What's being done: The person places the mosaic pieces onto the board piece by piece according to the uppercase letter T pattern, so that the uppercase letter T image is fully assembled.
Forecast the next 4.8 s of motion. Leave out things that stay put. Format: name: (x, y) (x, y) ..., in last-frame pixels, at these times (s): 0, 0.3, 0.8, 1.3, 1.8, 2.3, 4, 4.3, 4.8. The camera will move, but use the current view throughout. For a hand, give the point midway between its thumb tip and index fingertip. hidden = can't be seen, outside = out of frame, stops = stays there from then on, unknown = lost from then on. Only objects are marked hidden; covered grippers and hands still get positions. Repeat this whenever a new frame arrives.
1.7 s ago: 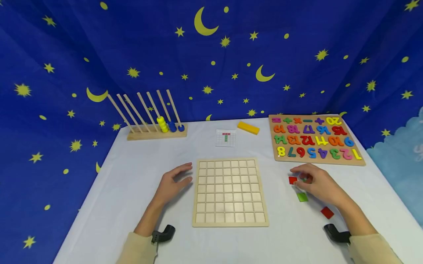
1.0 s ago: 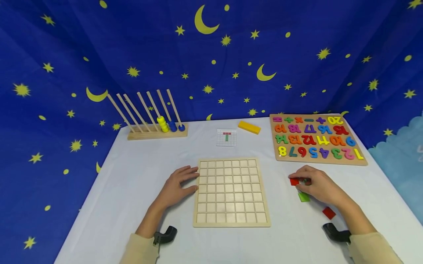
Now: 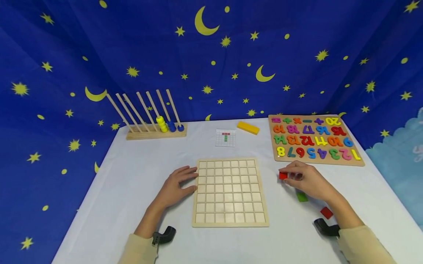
red square mosaic tile: (283, 176) (281, 174) (276, 172) (273, 173) (270, 174) (267, 174) (252, 172) (250, 171) (244, 170)
right hand: (280, 177) (277, 174) (274, 174) (271, 175) (267, 176) (263, 177) (248, 175) (245, 173) (241, 171)

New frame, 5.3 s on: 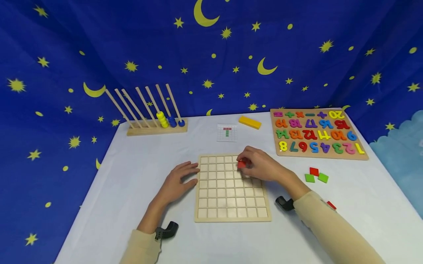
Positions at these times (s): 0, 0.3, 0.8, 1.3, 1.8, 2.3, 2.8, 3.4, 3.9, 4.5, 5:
red square mosaic tile: (241, 165) (239, 165) (235, 165) (229, 165) (223, 166) stops
right hand: (239, 166) (236, 166) (232, 166) (225, 167) (219, 167) (217, 168) (217, 168) (217, 168) (224, 163) (243, 163) (260, 167)

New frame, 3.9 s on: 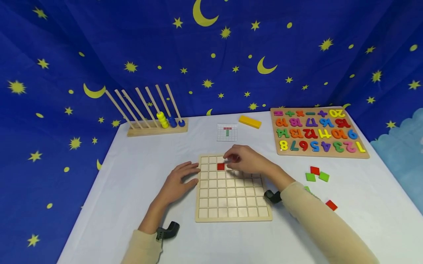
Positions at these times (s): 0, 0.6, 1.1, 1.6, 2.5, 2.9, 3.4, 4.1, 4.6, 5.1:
right hand: (224, 163) (243, 162) (260, 167) (272, 168) (301, 165) (310, 165) (316, 164) (314, 170) stops

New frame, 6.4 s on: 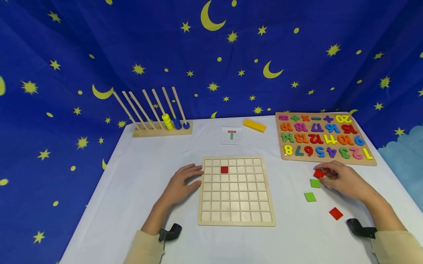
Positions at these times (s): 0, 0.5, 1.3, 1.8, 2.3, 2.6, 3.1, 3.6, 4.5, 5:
red square mosaic tile: (319, 174) (319, 173) (316, 173) (311, 172) (304, 172) (300, 171) (294, 171) (291, 171) (286, 172) (282, 172)
right hand: (317, 175) (317, 174) (314, 174) (309, 174) (301, 173) (297, 173) (291, 172) (289, 173) (283, 173) (280, 174)

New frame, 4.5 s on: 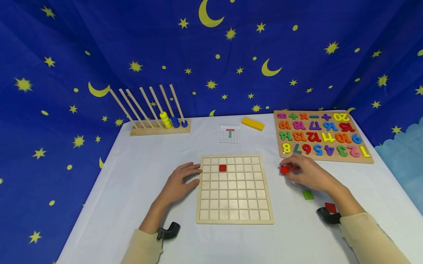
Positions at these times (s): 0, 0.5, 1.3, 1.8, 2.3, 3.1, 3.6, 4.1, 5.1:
red square mosaic tile: (284, 170) (281, 170) (276, 171) (274, 170) (270, 169) (263, 168) (261, 168) (257, 169) (248, 168)
right hand: (282, 171) (278, 172) (274, 173) (272, 172) (267, 171) (261, 170) (258, 171) (254, 171) (245, 170)

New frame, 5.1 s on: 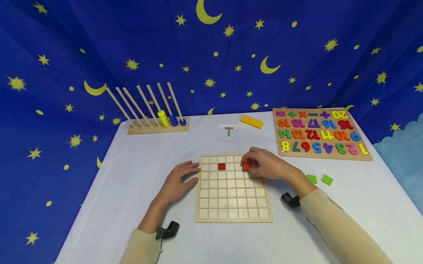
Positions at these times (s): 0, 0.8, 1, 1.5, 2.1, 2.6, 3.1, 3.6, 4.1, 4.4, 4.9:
red square mosaic tile: (247, 166) (240, 164) (239, 164) (233, 164) stops
right hand: (244, 168) (237, 165) (236, 165) (230, 166) (228, 168) (228, 168) (228, 167) (239, 166) (251, 171) (257, 174) (271, 177)

